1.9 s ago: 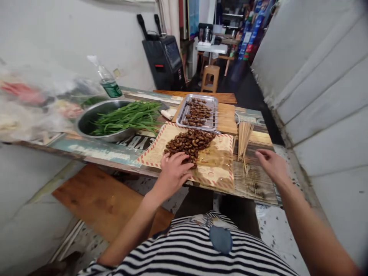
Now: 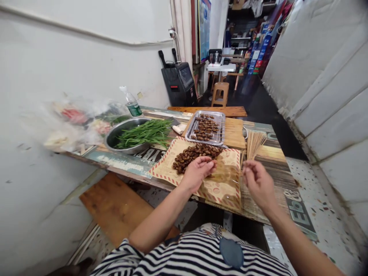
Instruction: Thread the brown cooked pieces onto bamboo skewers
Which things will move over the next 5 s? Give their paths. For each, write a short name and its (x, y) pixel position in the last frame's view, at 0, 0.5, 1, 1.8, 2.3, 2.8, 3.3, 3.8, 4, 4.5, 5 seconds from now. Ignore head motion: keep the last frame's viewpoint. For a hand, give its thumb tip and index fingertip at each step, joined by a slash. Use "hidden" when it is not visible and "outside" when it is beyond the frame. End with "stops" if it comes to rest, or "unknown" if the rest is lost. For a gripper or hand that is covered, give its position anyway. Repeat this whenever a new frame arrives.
brown cooked piece: (213, 163) (212, 156) (210, 153) (209, 155) (210, 154) (212, 156) (214, 158) (214, 158) stops
left hand: (214, 164)/(210, 161) (209, 158)/(210, 152) (208, 150)/(209, 148) (206, 152)/(209, 152) (208, 153)/(208, 152) (209, 155)/(209, 155) (211, 155)/(211, 157) (212, 156)/(213, 159) (213, 156)/(213, 159) stops

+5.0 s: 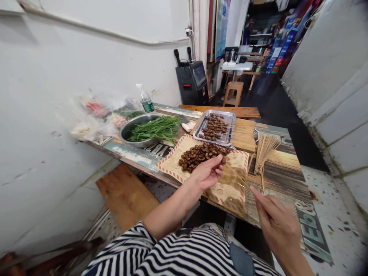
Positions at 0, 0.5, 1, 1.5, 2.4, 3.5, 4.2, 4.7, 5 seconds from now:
bamboo skewer: (239, 176) (240, 175) (241, 176) (241, 177) (241, 179) (239, 184) (234, 178) (234, 174) (233, 177)
brown cooked piece: (223, 159) (225, 161) (225, 162) (227, 163) (232, 162) (229, 160) (228, 154) (227, 155) (226, 158)
left hand: (222, 157)/(221, 159) (224, 158)/(222, 160) (224, 159)/(223, 160) (227, 159)/(225, 161) (229, 161)/(230, 161) (233, 163)/(231, 161) (232, 156)/(230, 153) (229, 153)/(229, 152) (228, 156)/(228, 154)
right hand: (257, 201)/(251, 188) (259, 201)/(253, 189) (260, 203)/(254, 189) (259, 203)/(253, 189) (251, 198)/(246, 190) (242, 196)/(238, 198) (236, 187)/(233, 186) (236, 185)/(233, 183) (234, 190)/(233, 187)

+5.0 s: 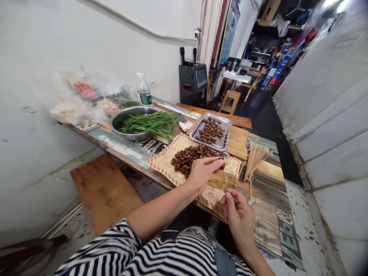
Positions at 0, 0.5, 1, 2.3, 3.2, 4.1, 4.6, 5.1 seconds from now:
bamboo skewer: (225, 182) (224, 185) (225, 182) (224, 187) (226, 188) (232, 187) (236, 186) (232, 189)
brown cooked piece: (223, 163) (222, 166) (221, 164) (217, 168) (220, 169) (228, 174) (233, 177) (229, 179)
left hand: (225, 161)/(225, 160) (225, 162)/(225, 162) (219, 157)/(223, 158) (217, 162)/(217, 163) (220, 167)/(218, 165) (210, 171)/(213, 166) (207, 176)/(209, 178) (223, 171)/(224, 164)
right hand: (226, 195)/(225, 192) (224, 193)/(220, 195) (227, 195)/(225, 192) (230, 206)/(226, 200) (231, 207)/(225, 201) unknown

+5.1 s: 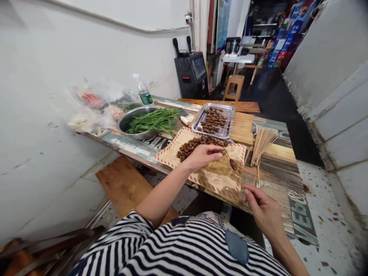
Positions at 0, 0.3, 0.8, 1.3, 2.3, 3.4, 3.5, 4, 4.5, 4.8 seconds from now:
bamboo skewer: (237, 173) (237, 173) (238, 173) (237, 175) (236, 179) (244, 172) (244, 172) (244, 172) (239, 175) (237, 170)
brown cooked piece: (233, 164) (233, 164) (234, 163) (231, 165) (233, 173) (245, 174) (245, 174) (245, 174) (240, 175) (238, 172)
brown cooked piece: hidden hidden hidden hidden hidden (214, 165) (214, 165) (214, 163) (220, 154) (217, 150)
left hand: (224, 156)/(226, 150) (224, 155)/(221, 153) (221, 165)/(225, 163) (229, 160)/(230, 157) (231, 173)/(234, 167) (214, 168)/(215, 167) (214, 167)/(215, 167) (213, 164)/(215, 167) (225, 159)/(223, 153) (218, 147)/(217, 146)

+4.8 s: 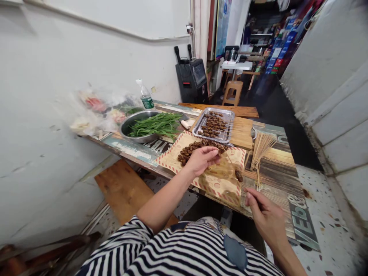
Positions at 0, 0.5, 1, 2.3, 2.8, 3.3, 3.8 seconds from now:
bamboo skewer: (237, 174) (233, 175) (233, 175) (229, 172) (230, 173) stops
brown cooked piece: (239, 176) (234, 176) (235, 177) (231, 175) (232, 176) stops
brown cooked piece: (218, 153) (218, 151) (218, 152) (212, 149) (213, 150) stops
left hand: (219, 151)/(218, 150) (215, 148)/(216, 148) (214, 151)/(216, 148) (210, 144)/(211, 148) (211, 145)/(211, 150) stops

